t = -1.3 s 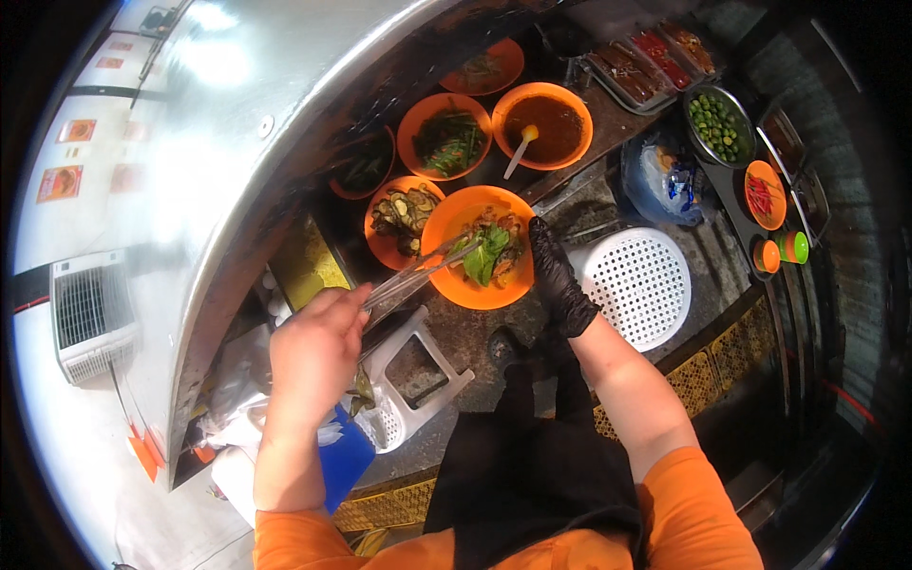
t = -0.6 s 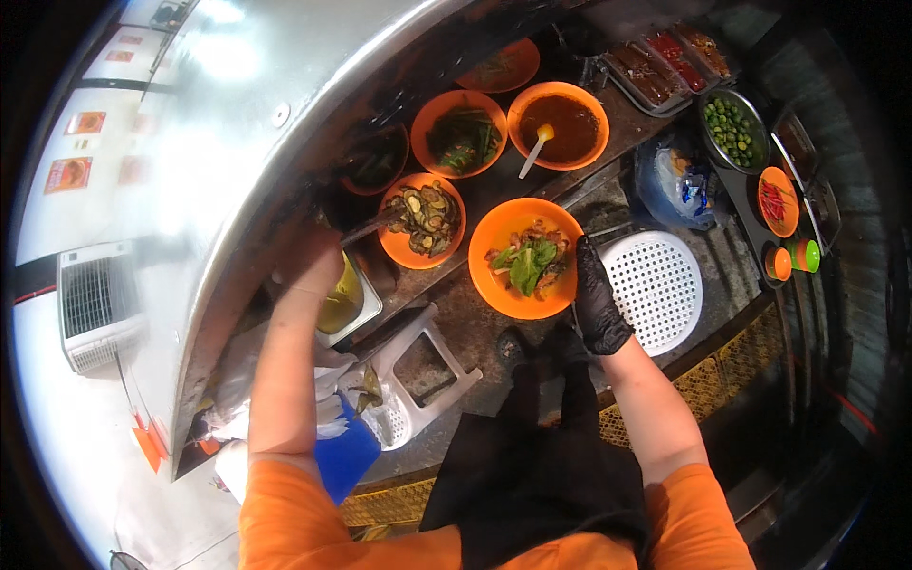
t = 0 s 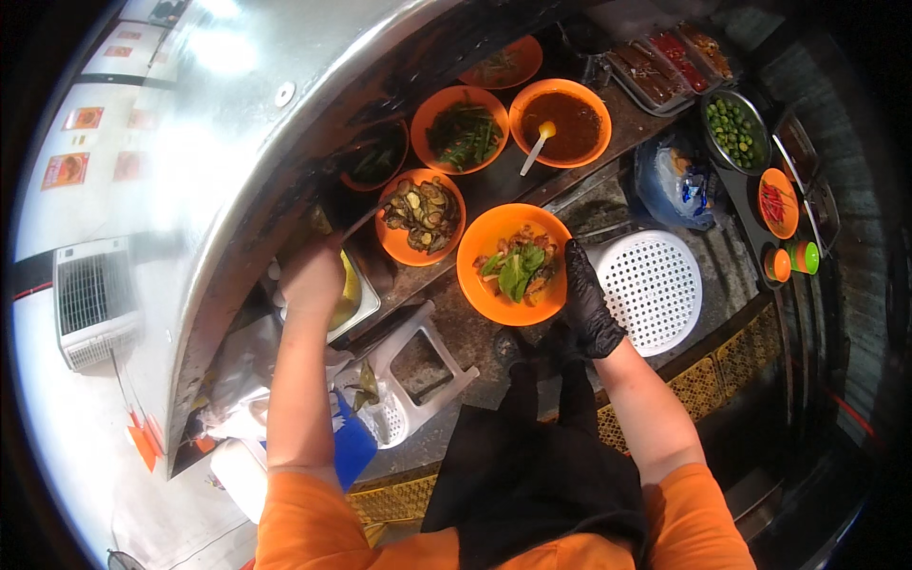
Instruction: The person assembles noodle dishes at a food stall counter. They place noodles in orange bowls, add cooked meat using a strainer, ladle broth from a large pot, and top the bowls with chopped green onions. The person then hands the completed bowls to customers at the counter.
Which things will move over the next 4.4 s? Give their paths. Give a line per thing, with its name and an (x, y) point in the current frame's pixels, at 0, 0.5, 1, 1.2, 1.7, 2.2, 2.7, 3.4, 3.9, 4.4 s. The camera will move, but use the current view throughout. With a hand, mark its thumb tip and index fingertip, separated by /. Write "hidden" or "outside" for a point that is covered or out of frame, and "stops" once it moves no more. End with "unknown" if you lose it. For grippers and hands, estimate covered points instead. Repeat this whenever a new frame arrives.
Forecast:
orange serving bowl of vegetables: (516, 264) (506, 253) (520, 247) (528, 247) (551, 256) (541, 244) (545, 249) (535, 239) (533, 239) (521, 218)
metal tongs: (356, 228) (437, 285) (406, 159) (420, 175) (444, 196) (430, 218) (436, 206) (439, 232) (427, 165) (398, 146)
round cooked eggplant slice: hidden hidden hidden hidden hidden hidden hidden (550, 226) (548, 223) (534, 203)
left hand: (334, 249)/(335, 240) (374, 321)/(378, 298) (374, 176)/(377, 169) (388, 197)/(391, 188) (423, 223)/(425, 219) (395, 252)/(400, 235) (419, 225)/(424, 219) (389, 264)/(389, 236) (395, 170)/(393, 171) (349, 167)/(354, 153)
right hand: (567, 250)/(553, 241) (559, 240)/(549, 229) (573, 234)/(557, 225) (583, 235)/(565, 227) (604, 247)/(583, 240) (591, 233)/(572, 227) (596, 240)/(576, 232) (587, 227)/(567, 221) (586, 229)/(568, 221) (574, 207)/(558, 199)

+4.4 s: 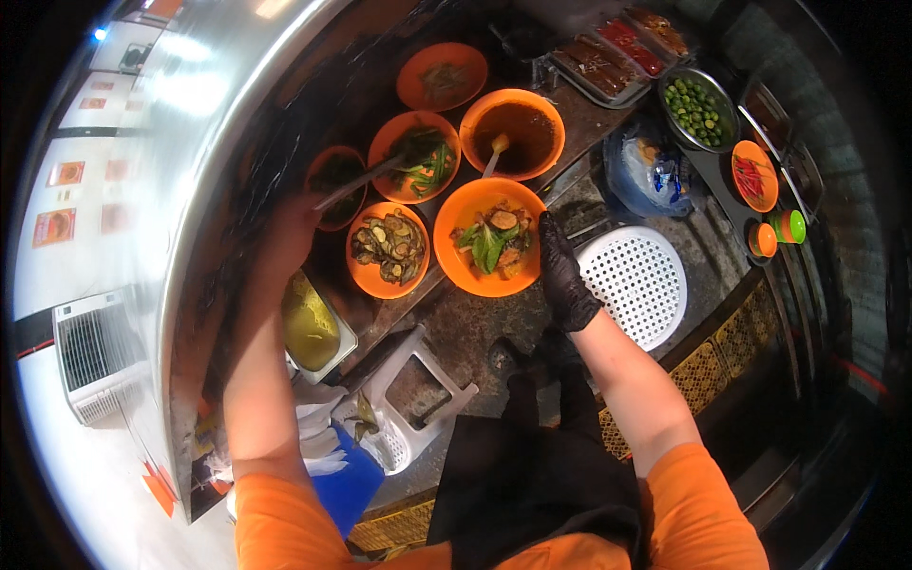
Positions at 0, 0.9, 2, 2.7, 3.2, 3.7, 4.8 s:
orange serving bowl of vegetables: (492, 237) (530, 237) hidden hidden outside outside hidden
metal tongs: (359, 182) (338, 184) hidden hidden hidden hidden hidden
round cooked eggplant slice: (503, 219) (546, 221) hidden hidden hidden hidden hidden
bunch of green beans: (418, 154) (524, 236) hidden hidden outside outside hidden
left hand: (314, 209)/(318, 195) (337, 209)/(320, 203) (641, 462)/(652, 440) outside outside outside outside
right hand: (543, 218)/(527, 212) (584, 238)/(566, 226) unknown

